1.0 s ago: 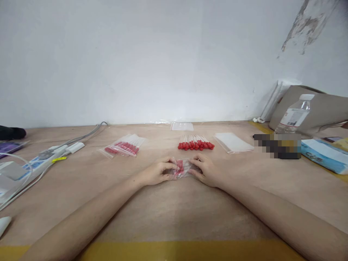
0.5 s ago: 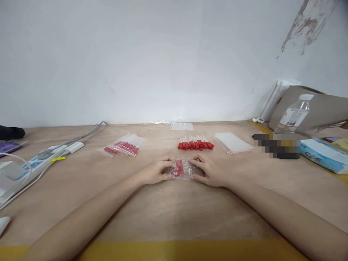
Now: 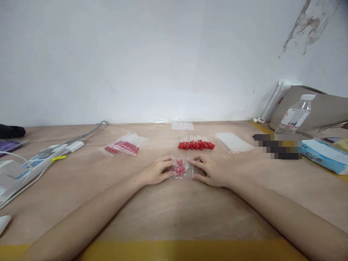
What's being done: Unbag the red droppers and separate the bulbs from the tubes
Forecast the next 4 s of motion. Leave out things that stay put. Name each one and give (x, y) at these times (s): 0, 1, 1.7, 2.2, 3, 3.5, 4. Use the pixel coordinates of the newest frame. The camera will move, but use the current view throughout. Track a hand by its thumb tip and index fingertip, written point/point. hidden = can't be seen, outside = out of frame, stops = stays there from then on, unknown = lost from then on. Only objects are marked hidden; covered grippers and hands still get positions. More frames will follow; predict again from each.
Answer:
bunch of red droppers: (181, 171) (181, 169) (179, 168) (144, 146) (176, 144) stops
left hand: (177, 172)/(181, 169) (178, 172)/(183, 168) (178, 171)/(184, 169) (138, 146)/(141, 143) (176, 147)/(176, 149) (175, 150)/(176, 144) (165, 155)/(166, 153)

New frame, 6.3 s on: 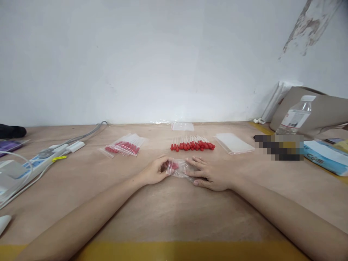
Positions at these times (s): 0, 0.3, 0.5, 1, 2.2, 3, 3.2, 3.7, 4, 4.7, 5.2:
clear zip bag: (181, 170) (181, 169) (180, 167) (177, 170) (184, 166) (183, 170) (183, 169) (190, 175) (196, 149) (228, 141) (231, 143)
clear zip bag: (131, 144) (131, 144) (131, 144) (131, 144) (131, 144) (131, 144) (131, 144) (131, 144) (134, 142) (147, 151) (187, 185)
bunch of red droppers: (176, 167) (175, 166) (173, 164) (162, 163) (177, 146) (171, 145) stops
left hand: (173, 170)/(175, 165) (175, 172)/(177, 166) (173, 169)/(174, 162) (163, 167)/(167, 162) (174, 146)/(177, 147) (173, 175)/(182, 164) (172, 177)/(180, 167) (168, 169)/(175, 158) (134, 156)/(138, 146) (154, 161)/(155, 163) (177, 191)/(181, 200)
right hand: (196, 185)/(185, 173) (196, 185)/(185, 173) (196, 185)/(184, 172) (196, 185)/(185, 171) (196, 171)/(191, 168) (192, 176)/(185, 164) (193, 176)/(187, 164) (196, 165)/(199, 166) (208, 142)/(210, 144) (206, 148)/(205, 148) (196, 182)/(184, 172)

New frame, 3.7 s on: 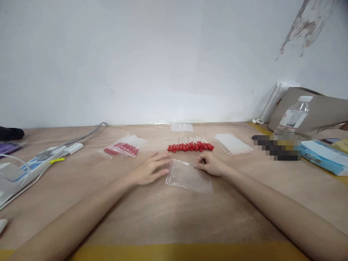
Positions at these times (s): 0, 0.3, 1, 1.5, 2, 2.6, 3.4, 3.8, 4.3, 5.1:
clear zip bag: (189, 176) (195, 150) (226, 142) (230, 144) stops
clear zip bag: (129, 146) (133, 144) (146, 152) (185, 187) (185, 174) (190, 180) (191, 179) (190, 180) (190, 180) (185, 176)
bunch of red droppers: hidden hidden hidden (181, 196) (182, 178) (184, 180) (183, 177) (183, 178) (184, 178) (180, 178)
bunch of red droppers: hidden hidden hidden (181, 187) (182, 167) hidden hidden hidden hidden (182, 168)
left hand: (167, 171)/(174, 159) (133, 158)/(137, 148) (153, 162)/(154, 164) (176, 193)/(180, 202) (178, 171)/(175, 162) (182, 175)/(179, 169) (174, 167)/(178, 159) (176, 168)/(178, 170) (172, 171)/(176, 175) (174, 172)/(175, 174)
right hand: (195, 166)/(199, 167) (207, 143)/(209, 145) (205, 149)/(204, 149) (195, 183)/(183, 173) (192, 182)/(182, 171) (178, 168)/(173, 171) (182, 164)/(180, 167) (180, 167)/(177, 165) (181, 165)/(179, 169) (192, 186)/(192, 176)

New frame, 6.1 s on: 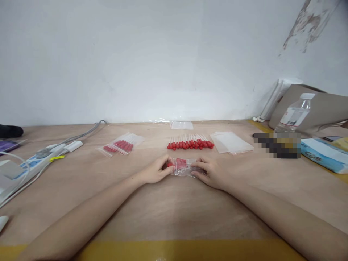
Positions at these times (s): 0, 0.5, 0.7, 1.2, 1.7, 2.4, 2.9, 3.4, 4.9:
bunch of red droppers: (172, 165) (142, 134) (155, 140) (165, 146) stops
bunch of red droppers: (183, 162) (184, 163) (184, 163) (184, 163) (184, 163) (184, 169) (179, 167) (178, 165) (146, 140)
left hand: (175, 168)/(174, 167) (142, 137)/(138, 136) (155, 143)/(157, 143) (168, 152)/(168, 143) (170, 164)/(172, 164) (185, 178)/(185, 166) (181, 174)/(179, 166) (176, 165)/(174, 165) (148, 143)/(146, 142)

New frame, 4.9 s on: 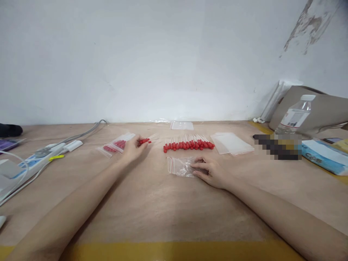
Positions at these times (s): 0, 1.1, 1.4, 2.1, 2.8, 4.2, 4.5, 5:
clear zip bag: (182, 167) (183, 166) (183, 166) (186, 169) (188, 172) (233, 144) stops
clear zip bag: (126, 141) (126, 141) (126, 141) (126, 141) (126, 141) (138, 137) (178, 170) (180, 172)
bunch of red droppers: (147, 140) (159, 143) (161, 144) stops
bunch of red droppers: hidden hidden hidden hidden hidden (135, 144) (172, 176) (176, 175)
left hand: (148, 143)/(146, 142) (163, 144)/(160, 143) (163, 148)/(160, 144) (174, 177)/(184, 165) (161, 163)/(167, 153) (129, 136)/(122, 126) (171, 160)/(167, 151) (168, 168)/(165, 159)
right hand: (196, 173)/(190, 167) (195, 172)/(190, 167) (196, 173)/(190, 167) (196, 175)/(190, 165) (197, 165)/(198, 162) (204, 158)/(202, 153) (193, 187)/(184, 165) (192, 178)/(185, 165)

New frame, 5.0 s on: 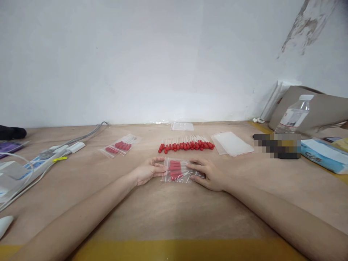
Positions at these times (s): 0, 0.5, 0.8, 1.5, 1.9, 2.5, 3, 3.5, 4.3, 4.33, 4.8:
clear zip bag: (181, 172) (187, 175) (189, 179) (189, 178) (190, 178) (190, 175) (187, 172) (187, 172) (188, 172) (188, 173) (185, 169)
bunch of red droppers: (177, 175) (184, 178) (184, 180) (185, 180) (186, 178) (185, 177) (184, 173) (184, 172) (179, 172) (179, 172) (155, 151)
left hand: (169, 168)/(167, 160) (178, 172)/(178, 162) (179, 175)/(181, 166) (174, 167)/(176, 168) (174, 173)/(172, 174) (170, 172)/(178, 172) (179, 177)/(179, 167) (176, 174)/(182, 169) (181, 178)/(182, 172) (180, 177)/(181, 172) (149, 153)/(151, 147)
right hand: (193, 178)/(186, 166) (186, 169)/(177, 166) (175, 170)/(169, 170) (179, 165)/(177, 168) (180, 166)/(178, 169) (193, 166)/(190, 165) (195, 173)/(195, 171) (195, 171)/(196, 171) (196, 170)/(197, 170) stops

